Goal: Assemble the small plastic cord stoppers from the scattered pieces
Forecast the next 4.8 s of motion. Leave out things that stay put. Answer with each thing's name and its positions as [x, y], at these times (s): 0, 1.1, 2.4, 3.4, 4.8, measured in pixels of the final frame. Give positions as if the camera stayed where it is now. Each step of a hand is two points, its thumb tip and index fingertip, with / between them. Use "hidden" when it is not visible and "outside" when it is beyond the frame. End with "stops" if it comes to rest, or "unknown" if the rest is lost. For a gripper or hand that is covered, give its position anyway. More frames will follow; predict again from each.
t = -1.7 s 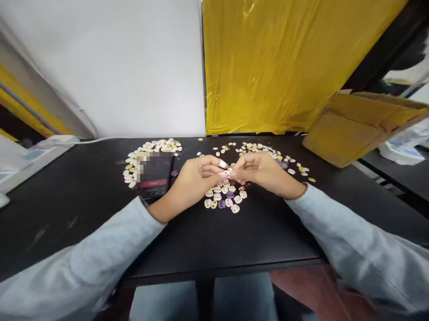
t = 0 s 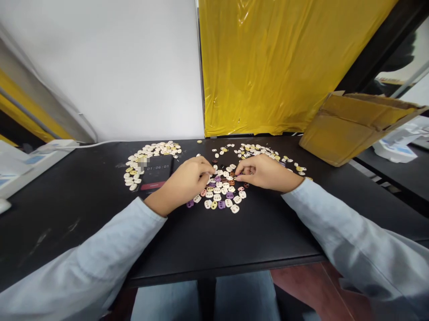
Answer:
left hand: [209, 173]/[218, 176] [214, 182]/[216, 182] [220, 176]/[215, 170] [225, 182]/[221, 176] [210, 182]/[216, 185]
right hand: [237, 180]/[236, 179] [237, 180]/[236, 179] [228, 172]/[222, 171] [225, 180]/[227, 177] [247, 181]/[252, 180]

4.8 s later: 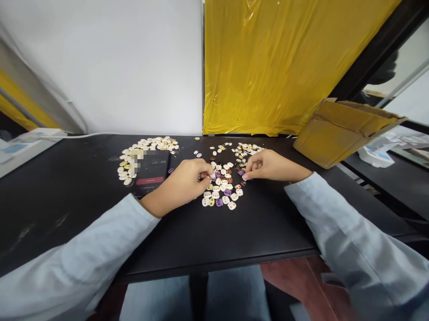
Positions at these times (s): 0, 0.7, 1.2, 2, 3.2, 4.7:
left hand: [208, 179]/[214, 182] [207, 175]/[214, 179] [207, 175]/[215, 178] [197, 166]/[206, 162] [213, 172]/[219, 169] [218, 167]/[219, 171]
right hand: [243, 179]/[248, 178] [249, 175]/[248, 173] [248, 174]/[253, 175] [241, 169]/[235, 168] [234, 166]/[229, 167] [230, 168]/[231, 164]

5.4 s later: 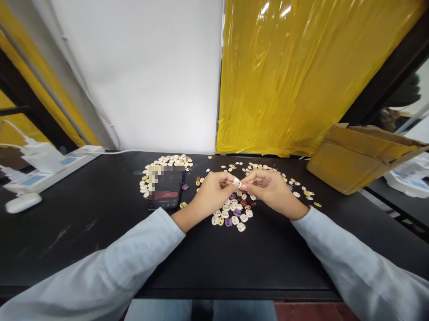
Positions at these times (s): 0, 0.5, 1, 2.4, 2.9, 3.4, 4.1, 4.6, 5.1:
small white plastic button piece: [239, 185] [240, 188] [242, 193] hidden hidden hidden hidden hidden hidden
small cream plastic button piece: hidden hidden hidden [226, 185] [240, 182] [240, 185] [239, 181] stops
left hand: [241, 185]/[241, 187] [246, 191]/[241, 191] [251, 197]/[244, 197] [223, 188]/[226, 189] [241, 186]/[242, 188] [242, 186]/[238, 180] [243, 180]/[238, 175] [244, 181]/[240, 177] [243, 184]/[239, 178]
right hand: [239, 189]/[242, 186] [240, 192]/[244, 188] [245, 197]/[246, 192] [252, 190]/[256, 191] [243, 185]/[242, 181] [240, 185]/[243, 184] [241, 184]/[239, 180] [242, 181]/[242, 179] [240, 182]/[245, 184]

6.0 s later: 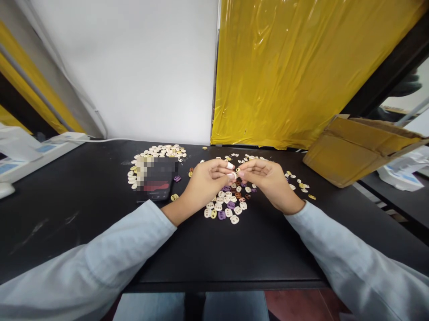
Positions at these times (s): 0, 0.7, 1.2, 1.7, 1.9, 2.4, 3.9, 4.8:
small cream plastic button piece: [237, 171] [233, 176] [232, 173] [246, 163] [247, 172] hidden hidden hidden
left hand: [238, 177]/[234, 170] [238, 179]/[233, 172] [235, 174]/[227, 168] [222, 175]/[226, 176] [220, 177]/[225, 178] [222, 182]/[224, 188] [214, 163]/[219, 166] [225, 171]/[222, 163]
right hand: [237, 174]/[239, 170] [234, 178]/[236, 176] [234, 177]/[231, 173] [244, 167]/[242, 161] [247, 175]/[246, 174] [253, 182]/[251, 181] [228, 159]/[220, 158] [226, 160]/[230, 164]

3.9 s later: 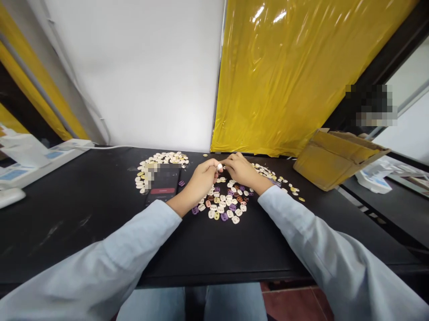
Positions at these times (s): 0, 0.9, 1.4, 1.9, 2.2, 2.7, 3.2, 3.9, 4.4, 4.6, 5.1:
left hand: [215, 169]/[220, 172] [226, 176]/[223, 170] [223, 175]/[221, 170] [221, 174]/[220, 170] [219, 174]/[219, 169] [220, 173]/[219, 170] [224, 175]/[221, 173] stops
right hand: [227, 166]/[219, 165] [226, 167]/[229, 170] [223, 172]/[225, 170] [222, 173]/[223, 171] [223, 172]/[226, 170] [224, 176]/[226, 171] [224, 176]/[225, 170] [223, 175]/[226, 171] [223, 175]/[226, 173] [223, 175]/[225, 173] [224, 172]/[227, 170]

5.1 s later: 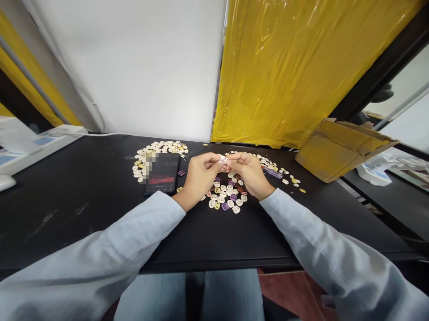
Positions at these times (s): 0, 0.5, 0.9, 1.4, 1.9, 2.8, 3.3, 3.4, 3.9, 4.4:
left hand: [227, 163]/[227, 162] [220, 156]/[218, 162] [220, 160]/[216, 166] [220, 166]/[220, 163] [219, 164]/[220, 162] [215, 164]/[222, 155] [222, 163]/[229, 165] [225, 160]/[230, 161] [231, 160]/[236, 161] [235, 161]/[234, 157]
right hand: [226, 161]/[228, 159] [228, 167]/[225, 170] [249, 173]/[249, 174] [253, 186]/[252, 181] [253, 168]/[253, 170] [242, 166]/[243, 168] [240, 163]/[240, 163] [238, 161]/[238, 161] [234, 162]/[236, 158] [233, 166]/[236, 159]

